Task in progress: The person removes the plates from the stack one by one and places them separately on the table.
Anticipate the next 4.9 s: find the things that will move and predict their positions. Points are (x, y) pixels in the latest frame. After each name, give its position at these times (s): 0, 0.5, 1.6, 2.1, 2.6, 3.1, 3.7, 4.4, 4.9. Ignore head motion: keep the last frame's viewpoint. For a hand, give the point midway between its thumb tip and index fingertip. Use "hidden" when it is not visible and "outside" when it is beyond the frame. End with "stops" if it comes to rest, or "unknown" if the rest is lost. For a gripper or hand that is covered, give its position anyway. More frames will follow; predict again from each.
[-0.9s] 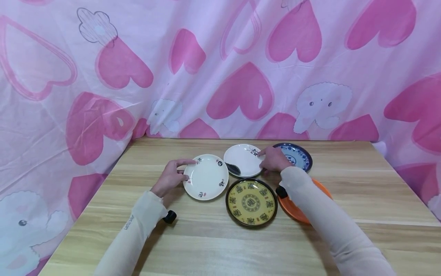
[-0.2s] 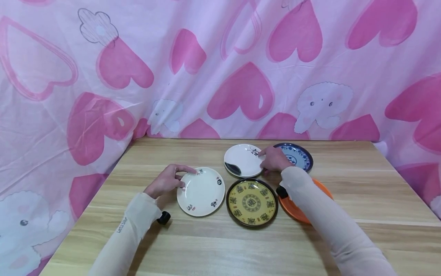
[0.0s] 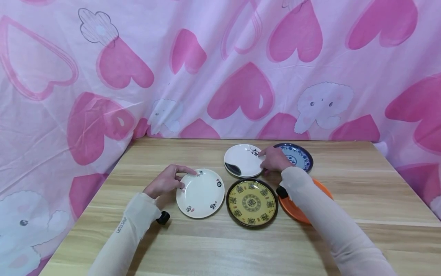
cream plate with small printed motifs: (201, 193) (200, 196) (200, 202) stops
left hand: (190, 183) (189, 186) (189, 192) (189, 189) (196, 177) (204, 162) (215, 156) (221, 156) (224, 156)

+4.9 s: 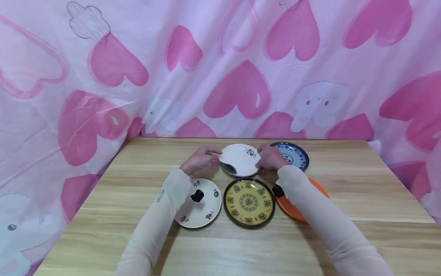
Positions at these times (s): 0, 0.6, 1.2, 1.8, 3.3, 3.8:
white plate with black patch and flower design: (240, 159) (236, 161) (234, 159) (227, 156) (201, 157) (200, 160)
left hand: (221, 156) (222, 160) (220, 160) (213, 156) (186, 158) (185, 160)

